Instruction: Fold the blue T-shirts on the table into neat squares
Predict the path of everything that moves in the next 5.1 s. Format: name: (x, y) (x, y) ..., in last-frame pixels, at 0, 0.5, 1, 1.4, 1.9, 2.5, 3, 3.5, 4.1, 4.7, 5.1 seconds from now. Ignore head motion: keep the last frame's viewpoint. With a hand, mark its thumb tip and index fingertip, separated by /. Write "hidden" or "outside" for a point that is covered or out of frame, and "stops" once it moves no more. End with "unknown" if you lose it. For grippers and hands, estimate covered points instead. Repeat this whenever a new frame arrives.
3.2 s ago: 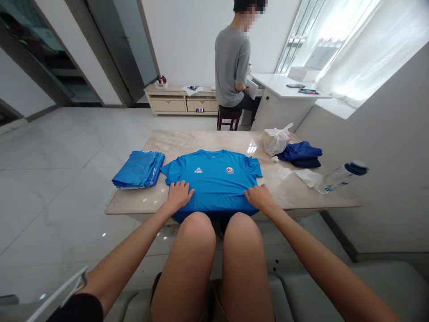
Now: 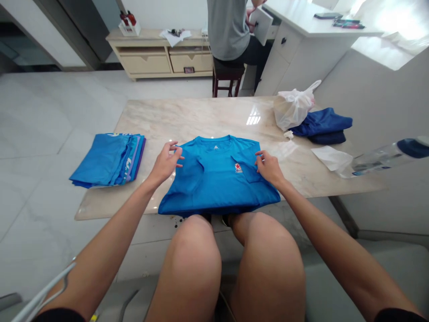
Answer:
blue T-shirt with white print: (218, 176) (218, 176) (217, 175) (218, 176) (219, 177) (218, 176) (219, 178) (220, 177) (208, 178) stops
left hand: (180, 152)/(176, 144) (199, 161)/(200, 156) (203, 163)/(199, 161) (198, 154)/(194, 154) (199, 173)/(198, 160) (191, 165)/(191, 153) (205, 170)/(204, 157) (205, 169)/(205, 157) (199, 168)/(200, 157) (184, 178)/(186, 165) (183, 166)/(185, 154)
right hand: (257, 157)/(253, 156) (247, 156)/(241, 154) (243, 153)/(237, 153) (244, 152)/(239, 151) (243, 166)/(238, 157) (246, 163)/(242, 153) (237, 170)/(235, 162) (243, 166)/(240, 166) (239, 164)/(237, 154) (229, 172)/(227, 159) (226, 161)/(225, 150)

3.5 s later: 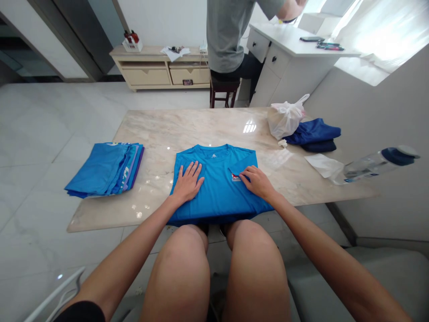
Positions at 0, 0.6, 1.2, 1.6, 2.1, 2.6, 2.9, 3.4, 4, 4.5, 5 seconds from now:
blue T-shirt with white print: (217, 184) (206, 185) (206, 185) (206, 185) (206, 185) (206, 185) (206, 185) (202, 187) (201, 191) (193, 167) (195, 185)
left hand: (203, 177)/(203, 165) (197, 176)/(198, 165) (182, 186)/(184, 173) (181, 174)/(183, 162) (181, 163)/(183, 152) (179, 176)/(181, 164) (175, 179)/(177, 167) (173, 170)/(170, 157) (166, 167)/(165, 163) (152, 123)/(155, 120) (143, 191)/(153, 188)
right hand: (240, 174)/(237, 173) (236, 172)/(234, 161) (226, 179)/(224, 167) (223, 169)/(222, 158) (221, 159)/(221, 149) (223, 171)/(222, 159) (228, 173)/(224, 164) (230, 167)/(226, 152) (230, 158)/(228, 155) (230, 115)/(226, 112) (244, 187)/(233, 188)

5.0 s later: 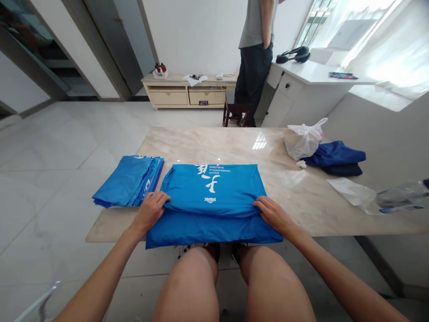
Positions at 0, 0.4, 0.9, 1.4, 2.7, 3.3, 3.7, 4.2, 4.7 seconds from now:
blue T-shirt with white print: (214, 202) (214, 203) (214, 201) (215, 203) (212, 205) (215, 205) (217, 199) (221, 207) (222, 206)
left hand: (161, 204)/(171, 202) (166, 206)/(182, 202) (165, 198)/(174, 201) (164, 212)/(175, 210) (175, 212)/(181, 204) (188, 193)/(182, 180) (166, 177)/(169, 173) (165, 169)/(169, 171) (171, 171)/(174, 169)
right hand: (263, 208)/(252, 208) (255, 208)/(245, 207) (257, 196)/(246, 197) (263, 214)/(249, 211) (260, 209)/(252, 203) (252, 198)/(255, 185) (264, 181)/(259, 179) (246, 195)/(242, 182) (250, 196)/(247, 185)

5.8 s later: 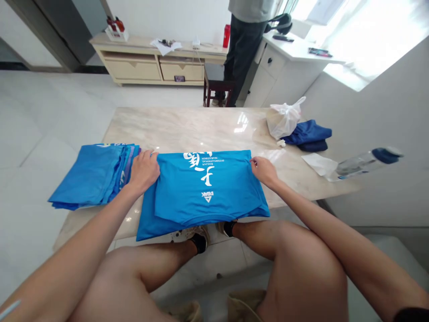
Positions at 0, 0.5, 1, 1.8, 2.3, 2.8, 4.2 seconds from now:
blue T-shirt with white print: (203, 191) (205, 190) (204, 188) (206, 190) (203, 187) (206, 194) (178, 196)
left hand: (158, 161)/(159, 153) (163, 172)/(158, 161) (190, 226)/(194, 219) (272, 209)/(258, 195) (260, 204)/(256, 201) (251, 208)/(249, 211) (166, 216)/(166, 222)
right hand: (250, 162)/(248, 162) (244, 162)/(246, 155) (253, 214)/(248, 207) (269, 176)/(265, 177) (255, 168)/(256, 170) unknown

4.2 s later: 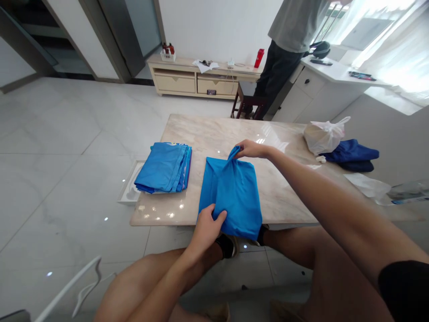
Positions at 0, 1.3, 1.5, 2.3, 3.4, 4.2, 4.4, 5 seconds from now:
blue T-shirt with white print: (232, 194) (225, 197) (225, 195) (229, 195) (225, 195) (282, 179) (292, 187) (251, 198)
left hand: (226, 210)/(222, 216) (200, 212)/(197, 226) (196, 212)/(189, 226) (218, 192)/(214, 183) (219, 178)/(209, 182) (245, 160)/(222, 163) (253, 160)/(223, 170) (234, 176)/(231, 169)
right hand: (232, 159)/(232, 158) (211, 153)/(211, 153) (232, 152)/(232, 153) (242, 176)/(237, 169) (241, 191)/(248, 197) (334, 155)/(337, 165) (353, 153)/(351, 170) (266, 175)/(258, 170)

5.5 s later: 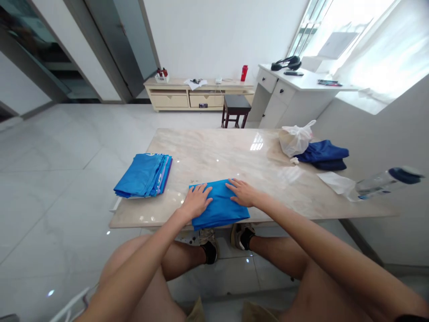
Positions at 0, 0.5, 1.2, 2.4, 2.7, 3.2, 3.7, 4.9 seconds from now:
blue T-shirt with white print: (219, 203) (220, 207) (164, 198) (141, 180) (140, 179) (141, 179) (140, 180) (227, 181)
left hand: (212, 198)/(212, 188) (206, 203)/(200, 202) (154, 184)/(154, 175) (156, 179)/(150, 167) (161, 179)/(154, 165) (155, 178)/(151, 175) (133, 169)/(128, 163) (200, 156)/(201, 157)
right hand: (229, 198)/(225, 185) (238, 182)/(236, 178) (228, 184)/(227, 183) (224, 188)/(224, 186) (219, 192)/(218, 187) (219, 196)/(219, 190) (225, 194)/(223, 189) (238, 177)/(235, 176)

